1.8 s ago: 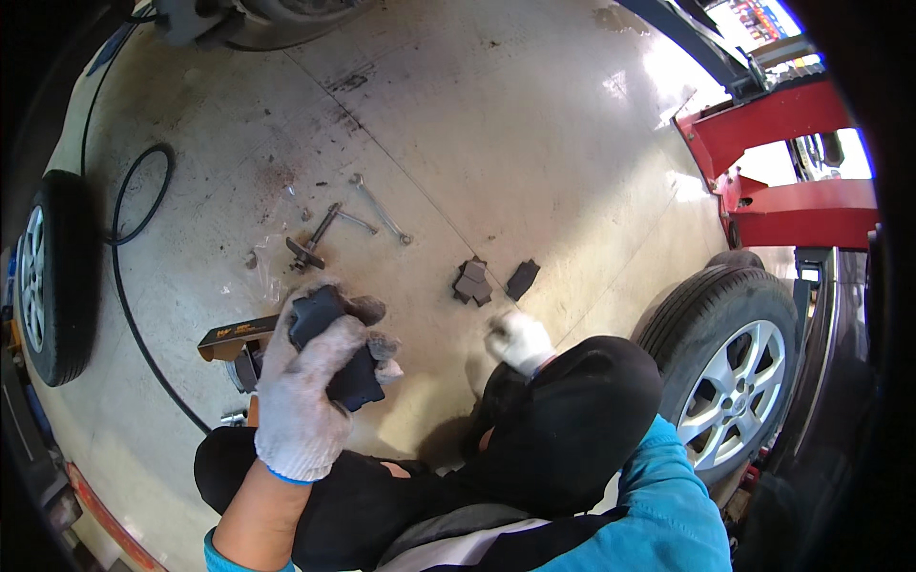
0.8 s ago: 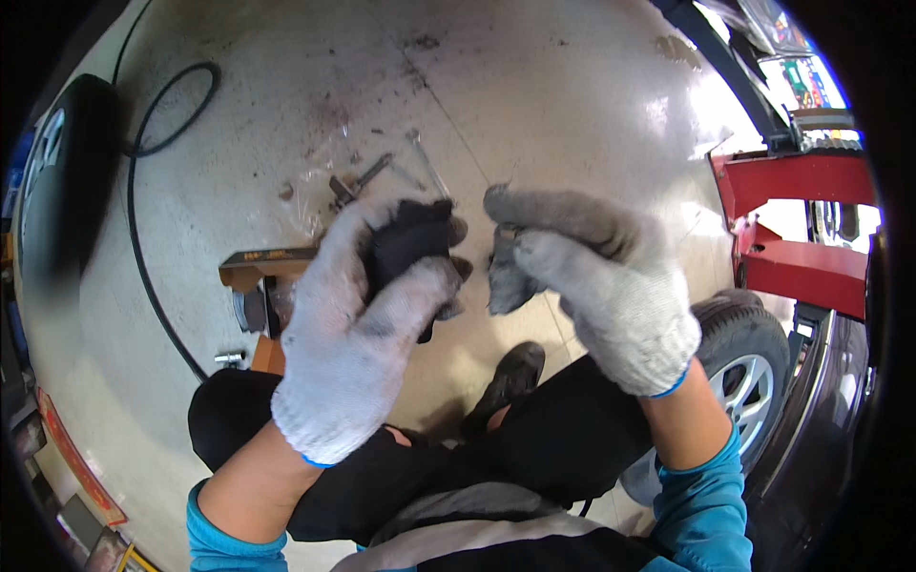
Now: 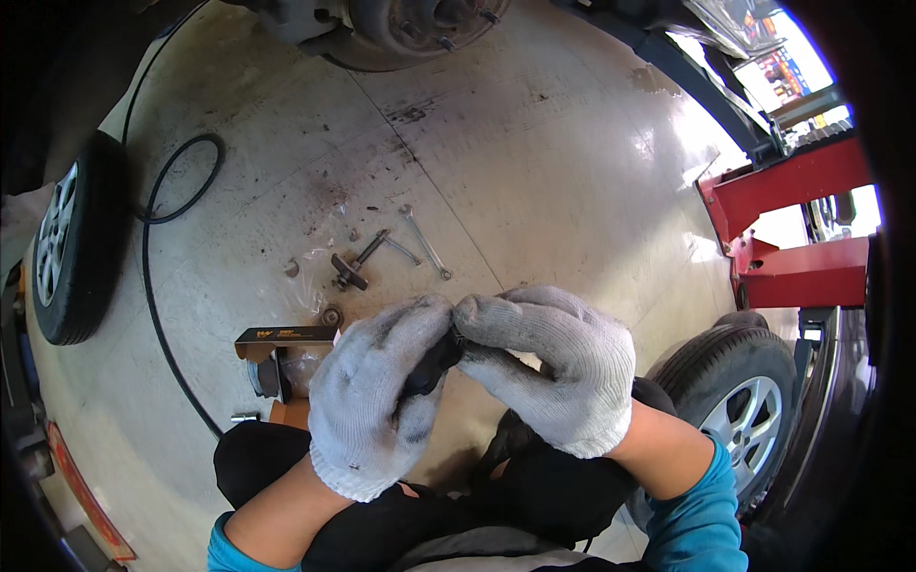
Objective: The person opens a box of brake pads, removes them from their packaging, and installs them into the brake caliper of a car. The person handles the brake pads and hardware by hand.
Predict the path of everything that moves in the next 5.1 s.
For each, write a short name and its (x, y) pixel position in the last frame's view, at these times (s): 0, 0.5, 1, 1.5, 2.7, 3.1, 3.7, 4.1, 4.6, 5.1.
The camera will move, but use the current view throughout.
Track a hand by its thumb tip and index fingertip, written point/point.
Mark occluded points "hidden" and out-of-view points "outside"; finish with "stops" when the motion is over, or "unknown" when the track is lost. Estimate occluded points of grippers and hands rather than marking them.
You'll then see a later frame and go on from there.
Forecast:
dark brake pad: (432, 363) (438, 365) (411, 370) (416, 352) (429, 373) (277, 298) (259, 337) (285, 325) (385, 335) (390, 353)
small metal clip: hidden hidden hidden hidden hidden hidden hidden hidden (509, 298) (475, 339)
left hand: (428, 379)/(438, 311) (432, 377)/(444, 313) (415, 373)/(426, 317) (401, 359)/(416, 303) (430, 374)/(438, 322) (307, 348)/(317, 297) (283, 353)/(269, 301) (330, 363)/(306, 300) (416, 355)/(413, 297) (427, 377)/(419, 314)
right hand: (472, 361)/(472, 316) (466, 369)/(462, 325) (447, 361)/(443, 327) (455, 355)/(441, 318) (461, 381)/(433, 385) (442, 369)/(441, 355) (350, 406)/(351, 400) (384, 396)/(380, 388) (522, 325)/(486, 265) (480, 369)/(465, 313)

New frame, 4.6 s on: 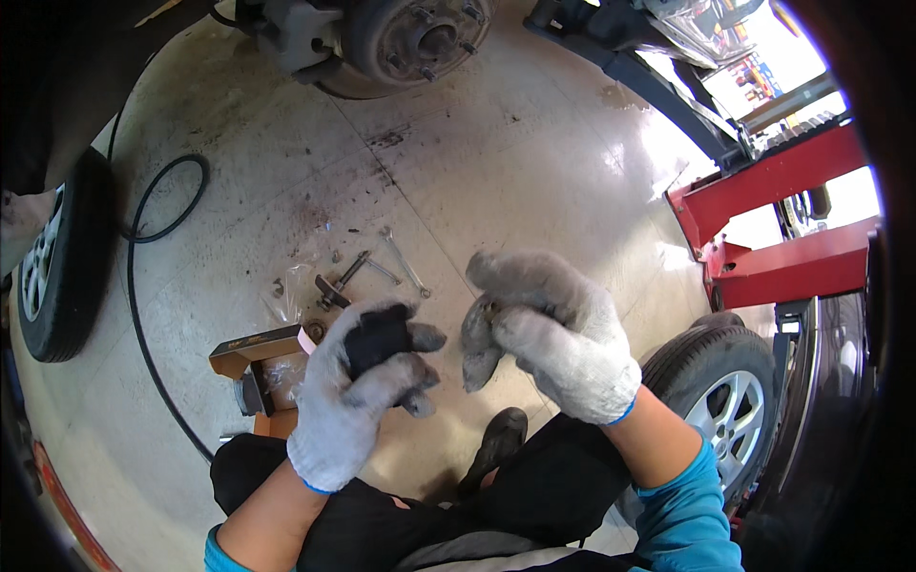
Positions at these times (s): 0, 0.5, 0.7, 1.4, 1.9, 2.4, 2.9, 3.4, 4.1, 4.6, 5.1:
dark brake pad: (379, 346) (385, 363) (377, 358) (384, 372) (419, 372) (445, 404) (448, 438) (460, 445) (478, 456) (426, 379) (351, 238)
small metal clip: (491, 306) (463, 344) (445, 349) (438, 380) (447, 368) (470, 393) (473, 430) (479, 436) (459, 397) (444, 366) hidden
left hand: (410, 362)/(403, 311) (420, 383)/(409, 326) (421, 370)/(404, 320) (420, 372)/(418, 342) (458, 406)/(413, 313) (471, 439)/(440, 350) (478, 453)/(446, 390) (487, 460)/(459, 408) (500, 462)/(465, 418) (465, 409)/(399, 303) (340, 237)/(330, 209)
right hand: (504, 328)/(470, 278) (468, 370)/(452, 322) (462, 374)/(443, 336) (455, 393)/(434, 352) (462, 377)/(451, 347) (487, 391)/(477, 366) (465, 433)/(460, 421) (474, 435)/(470, 433) (486, 443)/(479, 440) (480, 318)/(449, 310) (414, 220)/(382, 216)

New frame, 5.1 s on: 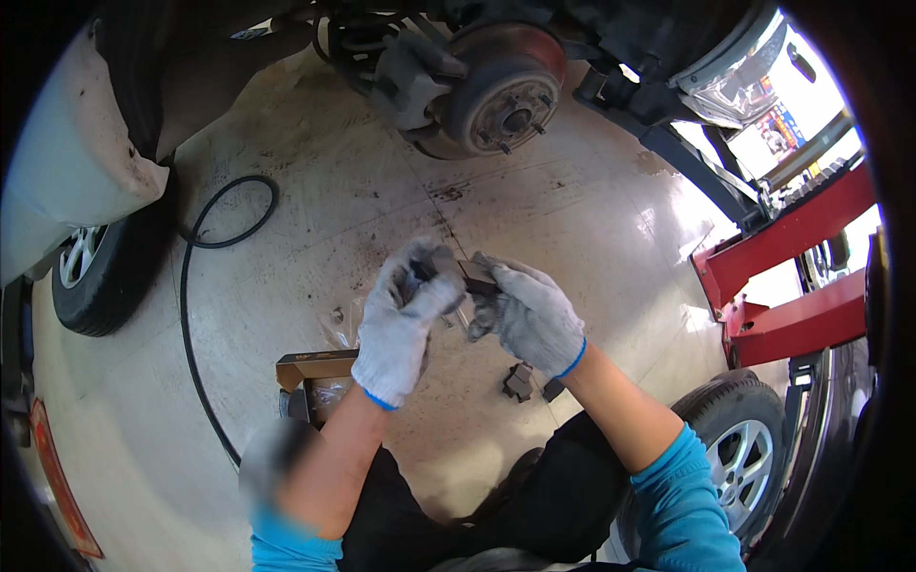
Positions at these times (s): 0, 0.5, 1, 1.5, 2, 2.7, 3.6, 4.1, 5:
dark brake pad: (451, 279) (378, 243) (371, 256) (327, 274) (318, 223) (397, 194) (368, 94) (387, 71) hidden
gray metal brake caliper: (412, 79) (412, 79) (396, 72) (392, 59) (406, 53) (412, 59) (427, 13) (414, 10) (415, 18)
left hand: (450, 277)/(435, 254) (331, 224)/(376, 203) (335, 233)/(365, 224) (297, 252)/(303, 255) (305, 214)/(317, 213) (383, 168)/(400, 165) (335, 95)/(354, 83) (379, 60)/(405, 47) (402, 93)/(423, 75)
right hand: (503, 272)/(473, 265) (445, 139)/(451, 114) (404, 105)/(408, 71) (380, 58)/(384, 42) (397, 91)/(390, 77) (396, 122)/(374, 104) outside (421, 26)/outside (420, 22)/outside

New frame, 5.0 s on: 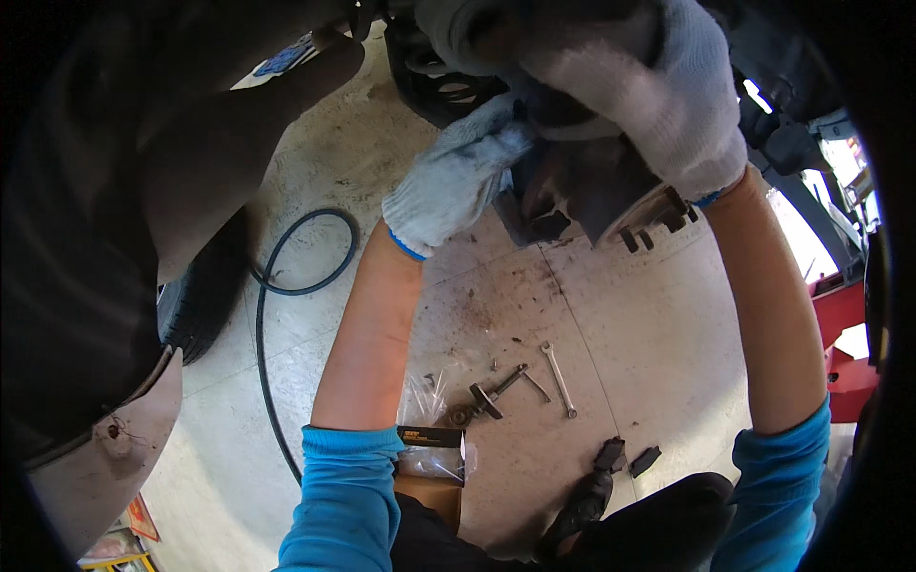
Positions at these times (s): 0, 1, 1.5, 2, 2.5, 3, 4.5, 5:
gray metal brake caliper: (522, 50) (579, 126) (583, 132) (587, 118) (586, 124) (594, 146) hidden hidden
left hand: (506, 156)/(535, 129) (514, 142)/(549, 126) (508, 124)/(521, 93) (514, 146)/(526, 106) (522, 145)/(530, 107) (535, 128)/(547, 101) (636, 177)/(591, 117) (642, 164)/(605, 118)
right hand: (535, 63)/outside (512, 42)/outside (480, 44)/outside (440, 14)/outside (545, 47)/outside (534, 48)/outside unknown

